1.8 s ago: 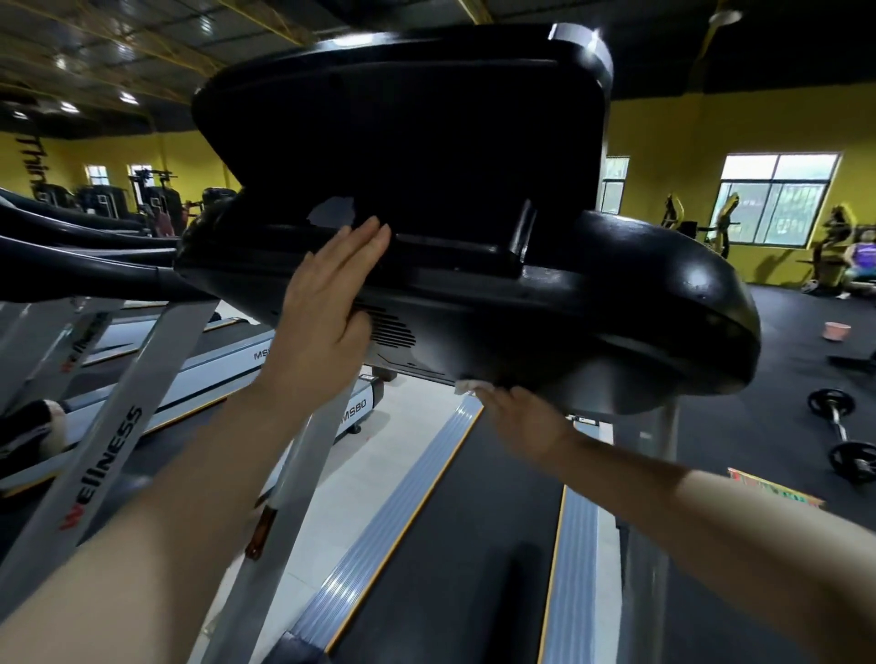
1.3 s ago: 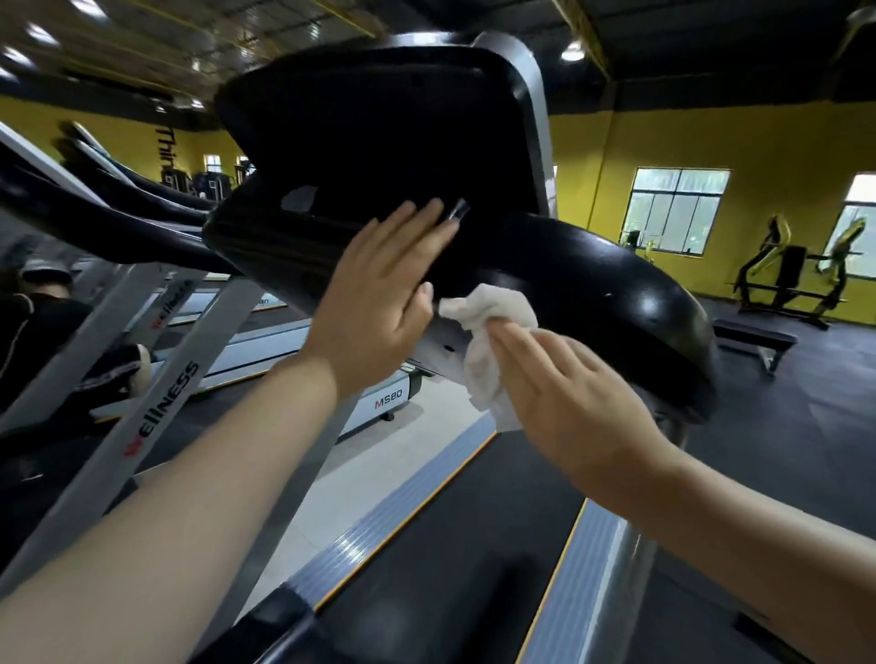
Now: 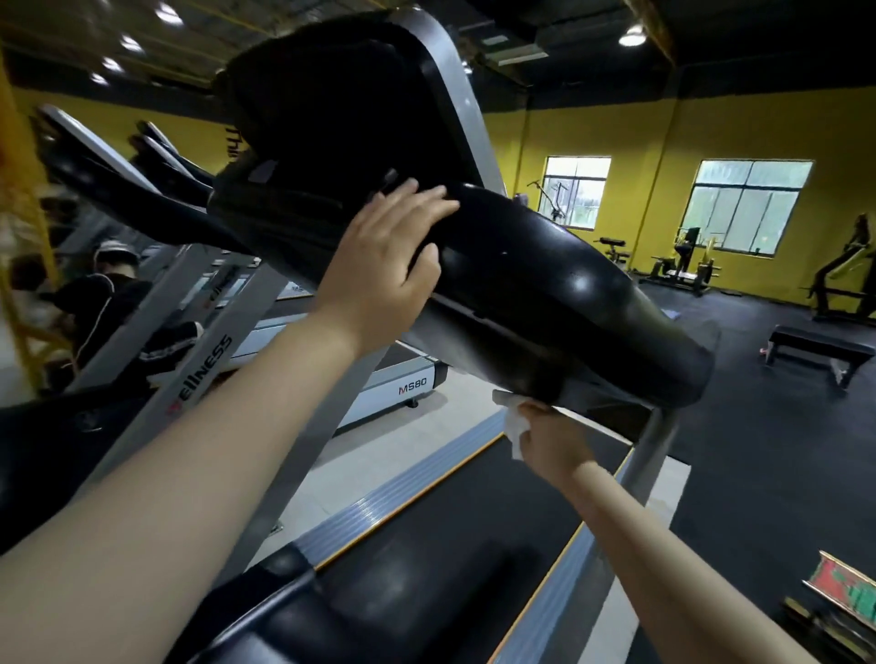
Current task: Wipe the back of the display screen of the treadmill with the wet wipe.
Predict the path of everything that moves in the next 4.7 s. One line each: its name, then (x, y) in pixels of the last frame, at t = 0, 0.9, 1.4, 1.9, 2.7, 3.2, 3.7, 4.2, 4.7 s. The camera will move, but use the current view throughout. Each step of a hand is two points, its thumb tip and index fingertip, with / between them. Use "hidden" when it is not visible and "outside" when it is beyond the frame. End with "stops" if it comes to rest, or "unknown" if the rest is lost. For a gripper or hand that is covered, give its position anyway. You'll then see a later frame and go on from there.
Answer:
white wet wipe: (515, 422) (600, 431) (525, 203) (608, 265) (644, 352) (673, 327) (699, 343) (700, 354) (703, 347)
left hand: (427, 243)/(452, 203) (485, 247)/(512, 208) (470, 219)/(505, 180) (478, 228)/(495, 189) (637, 280)/(611, 276) (695, 314)/(655, 325) (694, 333)/(683, 337) (703, 325)/(685, 341) (713, 330)/(697, 339)
right hand: (529, 426)/(523, 403) (622, 433)/(602, 419) (498, 277)/(506, 227) (596, 267)/(605, 232) (674, 314)/(640, 306) (705, 328)/(669, 331) (714, 331)/(688, 342) (707, 333)/(683, 342) (711, 333)/(693, 340)

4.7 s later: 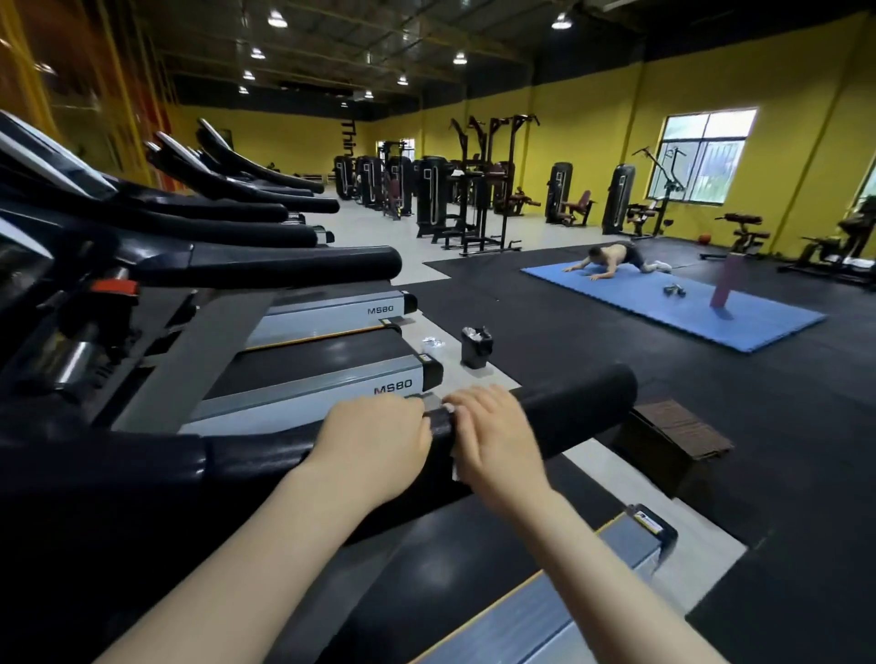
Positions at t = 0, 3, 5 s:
white wet wipe: (449, 435) (364, 559) (420, 404)
left hand: (430, 408)/(417, 419) outside (381, 392)/(371, 424)
right hand: (462, 408)/(448, 415) (356, 554)/(363, 506) (409, 409)/(414, 423)

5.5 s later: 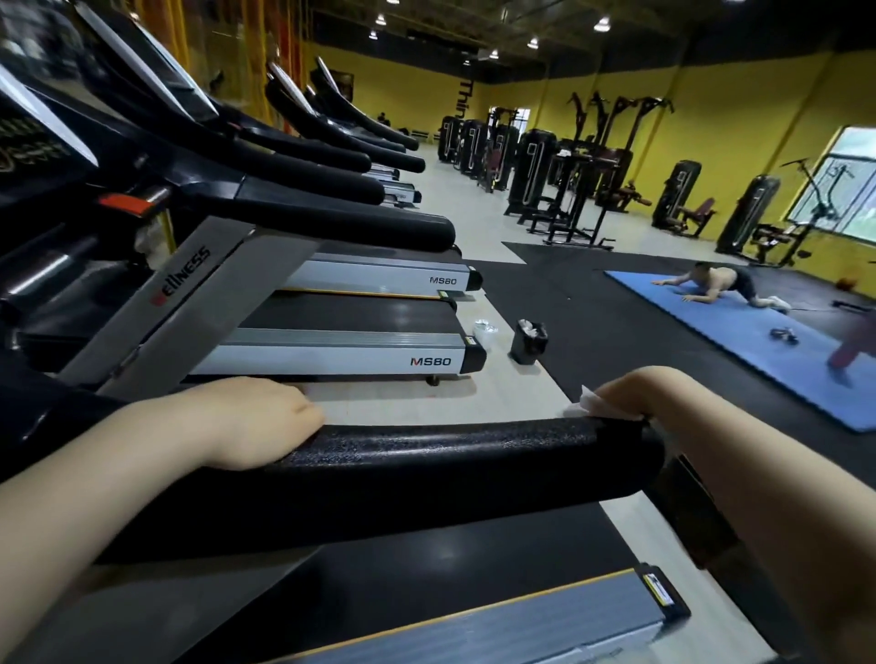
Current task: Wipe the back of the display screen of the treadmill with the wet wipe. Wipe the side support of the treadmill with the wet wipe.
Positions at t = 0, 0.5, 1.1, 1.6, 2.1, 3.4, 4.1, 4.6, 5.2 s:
white wet wipe: (410, 412) (450, 413) (32, 366) outside outside outside outside outside outside

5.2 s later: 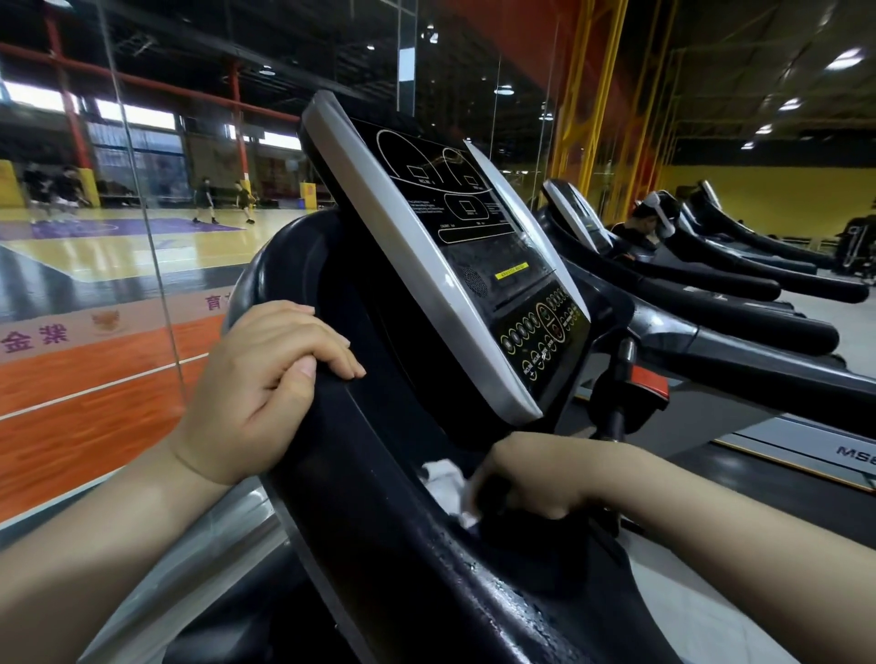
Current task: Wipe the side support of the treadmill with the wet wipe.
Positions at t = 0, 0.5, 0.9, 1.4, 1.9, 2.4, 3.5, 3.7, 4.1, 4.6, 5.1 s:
white wet wipe: (448, 489) (531, 343) (535, 305) (518, 311) (483, 231) (439, 238) (391, 103) (295, 103) (347, 76) (275, 101) (419, 344)
left hand: (311, 346)/(346, 370) (379, 298)/(394, 316) (357, 201)/(377, 172) (362, 214)/(379, 162) (344, 217)/(383, 156) (328, 206)/(362, 135) (342, 213)/(344, 132) (342, 213)/(342, 133) (349, 223)/(341, 140) (285, 204)/(251, 165) (337, 223)/(361, 165)
right hand: (509, 494)/(469, 507) (550, 397)/(522, 394) (557, 346)/(548, 356) (518, 339)/(504, 330) (490, 269)/(478, 271) (467, 276)/(431, 264) (408, 133)/(385, 118) (351, 116)/(307, 100) (373, 100)/(355, 101) (329, 119)/(303, 130) (444, 368)/(434, 373)

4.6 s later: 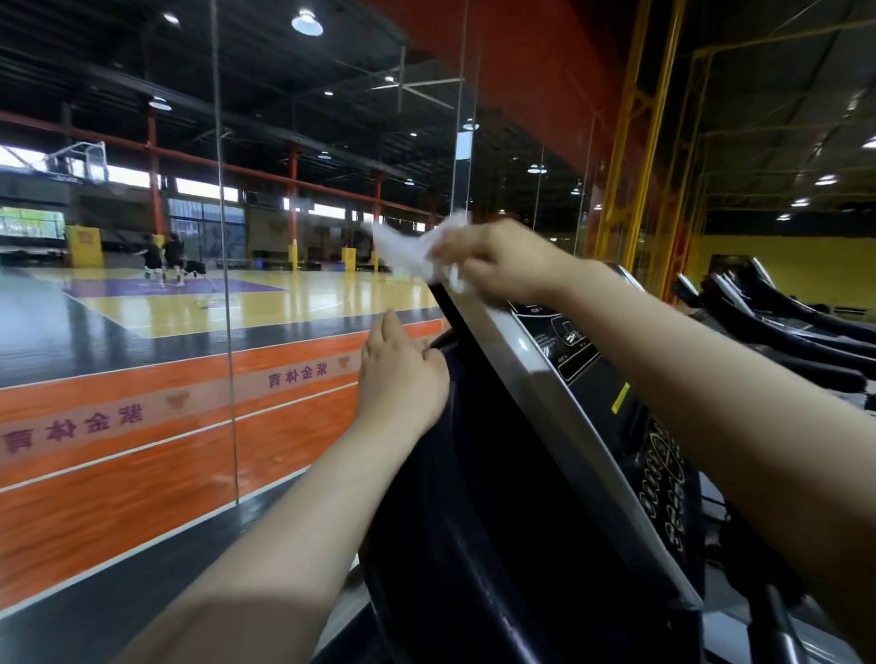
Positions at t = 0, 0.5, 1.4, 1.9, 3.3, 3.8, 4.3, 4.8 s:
white wet wipe: (418, 252) (557, 504) (751, 592) (823, 642) (686, 570) (710, 529) outside outside
left hand: (421, 349)/(386, 307) (482, 379)/(504, 318) (680, 543)/(694, 477) (679, 529)/(716, 478) (670, 526)/(679, 479) (702, 541)/(683, 486) (698, 547)/(712, 504) outside
right hand: (468, 269)/(438, 275) (595, 542)/(572, 536) outside/(765, 610) (829, 625)/(828, 630) (717, 596)/(700, 593) (709, 580)/(684, 561) outside outside

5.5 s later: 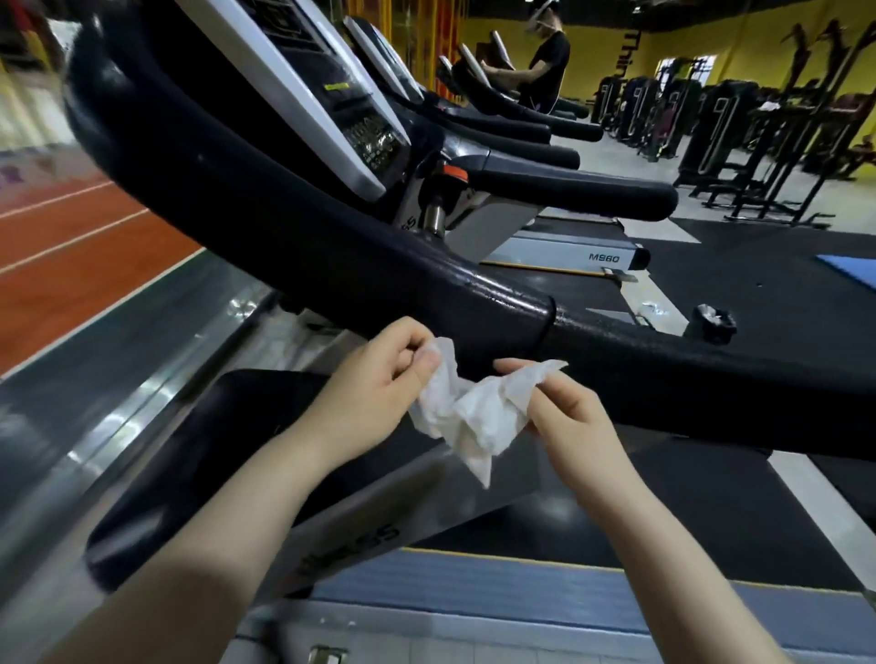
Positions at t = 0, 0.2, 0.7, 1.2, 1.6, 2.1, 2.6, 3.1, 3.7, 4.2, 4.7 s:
white wet wipe: (475, 407) (446, 481) (495, 536) (489, 591) (480, 605) (508, 614) (504, 566) (438, 401) (499, 409) (474, 427) (388, 481)
left hand: (438, 349)/(433, 366) (413, 417)/(410, 435) (460, 507)/(454, 522) (491, 553)/(484, 525) (471, 565)/(467, 551) (469, 584)/(479, 540) (483, 548)/(489, 516) (428, 423)/(418, 435) (534, 420)/(524, 410) (490, 444)/(474, 426) (380, 495)/(383, 469)
right hand: (517, 382)/(493, 367) (530, 447)/(513, 440) (521, 530)/(547, 539) (507, 557)/(501, 562) (569, 529)/(566, 530) (538, 623)/(529, 589) (542, 550)/(525, 540) (567, 381)/(541, 367) (537, 314)/(537, 280) (529, 388)/(499, 362) (418, 476)/(404, 450)

